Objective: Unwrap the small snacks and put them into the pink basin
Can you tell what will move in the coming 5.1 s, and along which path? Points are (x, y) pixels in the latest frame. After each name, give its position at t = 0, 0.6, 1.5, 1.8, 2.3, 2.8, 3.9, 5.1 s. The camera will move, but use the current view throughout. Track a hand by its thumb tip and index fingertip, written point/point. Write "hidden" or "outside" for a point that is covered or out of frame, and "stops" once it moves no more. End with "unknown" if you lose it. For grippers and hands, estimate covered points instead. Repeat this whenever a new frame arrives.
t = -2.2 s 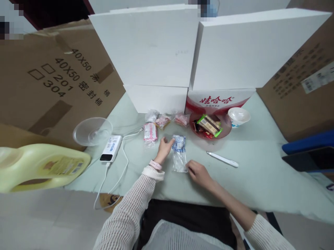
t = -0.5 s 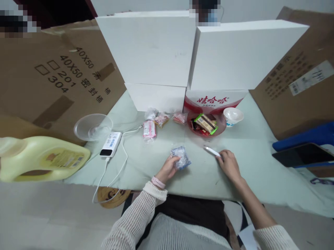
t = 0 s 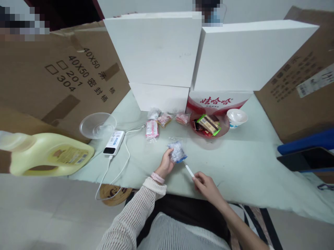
blue snack packets: (177, 153) (180, 154) (186, 160) (186, 162) (186, 160) (186, 159) (183, 161) (200, 126)
clear plastic wrap: (177, 151) (181, 159) (192, 162) (189, 162) (185, 155) (184, 152) (188, 171) (188, 167)
white utility knife: (192, 174) (222, 153) stops
left hand: (174, 148)/(176, 147) (182, 154)/(182, 149) (174, 153)/(174, 154) (164, 155)/(163, 162) (162, 144)/(163, 152) (170, 147)/(171, 142) (176, 175)/(180, 170) (173, 179)/(177, 175)
right hand: (193, 176)/(194, 181) (194, 164)/(193, 150) (209, 172)/(206, 174) (211, 164)/(208, 167) (210, 152)/(208, 157) (202, 144)/(202, 145) (189, 167)/(183, 156) (204, 162)/(199, 156)

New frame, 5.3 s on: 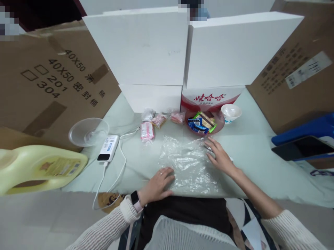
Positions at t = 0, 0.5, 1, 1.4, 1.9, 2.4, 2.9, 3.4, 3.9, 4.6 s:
clear plastic wrap: (188, 165) (188, 165) (189, 168) (187, 163) (185, 163) (186, 163) (188, 160) (188, 158) (190, 160) (179, 165)
left hand: (171, 191)/(175, 179) (165, 182)/(168, 183) (165, 162)/(166, 169) (165, 155)/(163, 150) (179, 170)/(178, 156) (163, 179)/(168, 178) (164, 153)/(163, 156) (165, 146)/(164, 146) (172, 166)/(176, 157) (164, 155)/(165, 153)
right hand: (209, 155)/(203, 144) (215, 181)/(209, 181) (215, 163)/(213, 162) (213, 156)/(215, 147) (198, 170)/(198, 155) (216, 176)/(213, 176) (217, 155)/(217, 154) (209, 155)/(213, 146) (212, 151)/(208, 141) (172, 176)/(167, 165)

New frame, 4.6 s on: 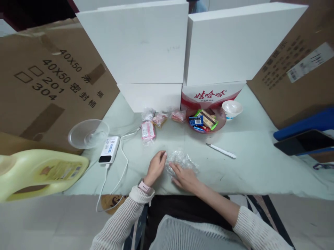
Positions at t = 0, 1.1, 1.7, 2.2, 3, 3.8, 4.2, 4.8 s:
clear plastic wrap: (182, 164) (183, 163) (190, 164) (188, 159) (188, 161) (186, 172) (183, 168) (241, 114)
left hand: (166, 155)/(167, 152) (174, 152)/(175, 144) (180, 174)/(185, 171) (178, 157)/(181, 159) (191, 169)/(192, 160) (182, 177)/(182, 166) (181, 171)/(175, 156) (182, 160)/(184, 158)
right hand: (176, 175)/(170, 164) (182, 183)/(178, 179) (200, 174)/(198, 165) (199, 157)/(202, 146) (202, 162)/(200, 155) (192, 172)/(189, 165) (191, 173)/(186, 173) (236, 117)/(235, 117)

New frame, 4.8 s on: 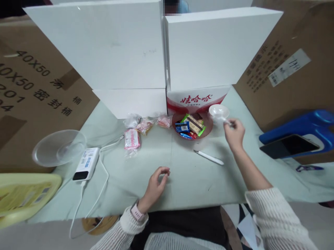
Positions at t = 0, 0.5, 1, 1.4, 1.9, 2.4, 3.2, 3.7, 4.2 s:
clear plastic wrap: (226, 122) (212, 113) hidden hidden hidden hidden hidden hidden hidden
pink snack packets: (132, 140) (132, 140) (132, 141) (157, 165) (159, 172) (170, 188) (166, 180) (162, 171) (164, 176)
clear plastic wrap: (132, 142) (132, 142) (132, 142) (157, 164) (159, 182) (167, 199) (166, 198) (165, 185) (164, 181)
left hand: (167, 175)/(169, 172) (146, 159)/(147, 152) (139, 150)/(133, 142) (155, 175)/(150, 163) (158, 160)/(161, 164) (167, 172)/(170, 174) (159, 172)/(168, 173) (161, 167)/(162, 166) (166, 179)/(165, 167)
right hand: (222, 125)/(221, 124) (210, 111)/(212, 115) (181, 162)/(179, 162) (174, 172)/(171, 164) (167, 177)/(164, 167) (172, 164)/(173, 160) (169, 194)/(162, 184) (175, 194)/(168, 191) (171, 182)/(168, 177)

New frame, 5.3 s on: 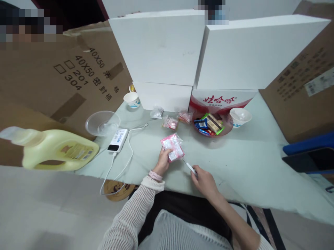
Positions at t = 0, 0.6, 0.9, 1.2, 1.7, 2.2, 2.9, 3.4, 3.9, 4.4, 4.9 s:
white utility knife: (192, 169) (225, 152) stops
pink snack packets: (173, 147) (180, 154) (184, 158) (189, 161) (185, 158) (185, 158) (185, 158) (180, 155) (184, 155) (219, 123) (209, 118)
clear plastic wrap: (173, 147) (181, 154) (187, 159) (191, 162) (185, 163) (182, 161) (183, 165) (180, 166) (178, 170) (184, 162) (186, 162)
left hand: (173, 150)/(171, 144) (177, 149)/(178, 149) (180, 157)/(174, 150) (184, 161)/(184, 155) (158, 155)/(157, 150) (174, 179)/(177, 165) (177, 177)/(178, 179) (175, 180)/(182, 176) (174, 182)/(182, 173) (177, 181)/(183, 172) (169, 173)/(177, 170)
right hand: (193, 170)/(191, 170) (186, 166)/(182, 158) (205, 166)/(196, 165) (202, 170)/(200, 164) (213, 161)/(208, 158) (201, 151)/(197, 143) (201, 164)/(200, 168) (184, 165)/(181, 150) (189, 162)/(185, 149) (216, 129)/(219, 118) (210, 184)/(199, 178)

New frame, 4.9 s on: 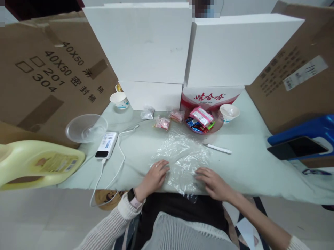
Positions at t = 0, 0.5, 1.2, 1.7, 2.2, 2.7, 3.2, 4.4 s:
clear plastic wrap: (181, 162) (183, 164) (189, 166) (186, 163) (187, 161) (187, 161) (190, 161) (183, 161)
left hand: (165, 175)/(173, 172) (176, 188)/(182, 176) (161, 187)/(167, 186) (164, 156)/(164, 157) (161, 152)/(159, 142) (174, 172)/(173, 156) (169, 175)/(173, 168) (165, 164)/(166, 165)
right hand: (206, 182)/(195, 177) (209, 174)/(205, 174) (213, 183)/(210, 184) (210, 158)/(208, 155) (216, 158)/(217, 148) (205, 179)/(205, 163) (218, 176)/(217, 177) (204, 139)/(202, 140)

